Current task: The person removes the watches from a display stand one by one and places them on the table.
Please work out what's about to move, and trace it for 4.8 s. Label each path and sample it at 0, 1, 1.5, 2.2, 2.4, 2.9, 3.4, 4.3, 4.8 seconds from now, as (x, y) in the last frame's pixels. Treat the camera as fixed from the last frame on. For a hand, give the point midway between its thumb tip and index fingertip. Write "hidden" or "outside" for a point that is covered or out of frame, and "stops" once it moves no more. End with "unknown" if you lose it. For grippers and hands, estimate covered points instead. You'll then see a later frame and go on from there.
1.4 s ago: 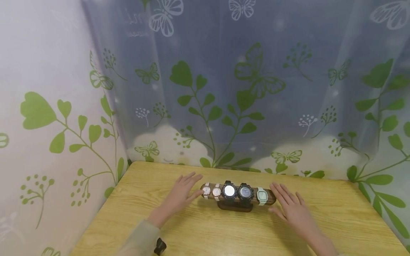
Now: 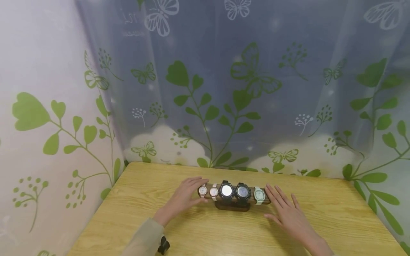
small round watch with white strap: (202, 190) (177, 187) (165, 188) (164, 194) (168, 194) (177, 196) (179, 199) stops
left hand: (208, 187) (184, 183) (172, 184) (170, 191) (173, 191) (181, 193) stops

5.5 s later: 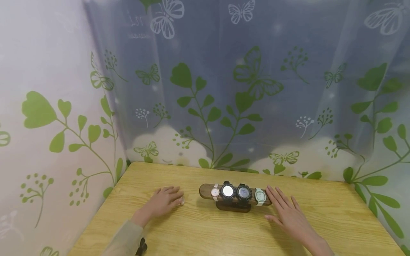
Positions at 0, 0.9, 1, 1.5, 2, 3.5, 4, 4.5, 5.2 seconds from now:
small rose-gold watch with thin pale strap: (215, 192) (215, 192) (215, 192) (215, 192) (215, 192) (200, 190) (186, 187) (170, 185) (155, 192)
left hand: (184, 192) (185, 184) (188, 182) (209, 183) (219, 188) (205, 187) (192, 183) (177, 182) (160, 188)

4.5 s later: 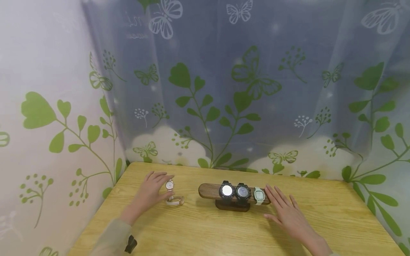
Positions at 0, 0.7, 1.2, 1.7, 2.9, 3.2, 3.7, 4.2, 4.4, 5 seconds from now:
small rose-gold watch with thin pale strap: (169, 185) (154, 191) (157, 194) (160, 196) (159, 197) (154, 199) stops
left hand: (176, 182) (159, 188) (160, 191) (163, 193) (164, 190) (166, 185) (178, 179) (201, 179) (209, 180) (226, 186)

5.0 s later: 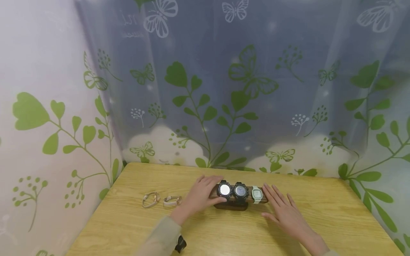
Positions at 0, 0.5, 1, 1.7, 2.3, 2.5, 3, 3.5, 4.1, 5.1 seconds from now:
black round digital sports watch: (224, 190) (224, 190) (222, 190) (213, 189) (202, 188) (198, 188) (182, 184) (170, 184) (151, 185) (129, 196)
left hand: (224, 185) (227, 187) (224, 187) (215, 186) (205, 186) (201, 185) (186, 181) (174, 181) (156, 182) (137, 190)

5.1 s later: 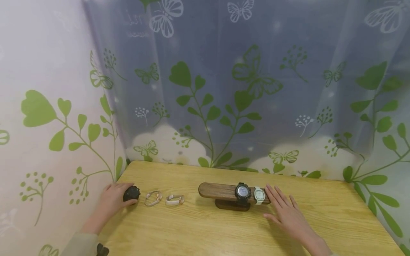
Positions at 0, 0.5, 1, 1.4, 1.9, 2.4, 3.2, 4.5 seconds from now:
left hand: (140, 189) (144, 187) (145, 188) (146, 187) (150, 179) (167, 179) (198, 181) (218, 190)

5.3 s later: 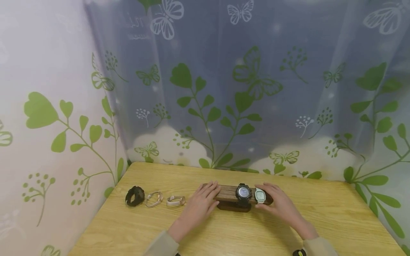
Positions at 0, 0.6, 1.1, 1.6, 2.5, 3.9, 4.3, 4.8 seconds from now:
mint green square digital watch: (260, 196) (264, 196) (274, 197) (293, 200) (295, 210) stops
right hand: (253, 192) (257, 193) (267, 194) (285, 197) (289, 208) (280, 195) (269, 189) (249, 186)

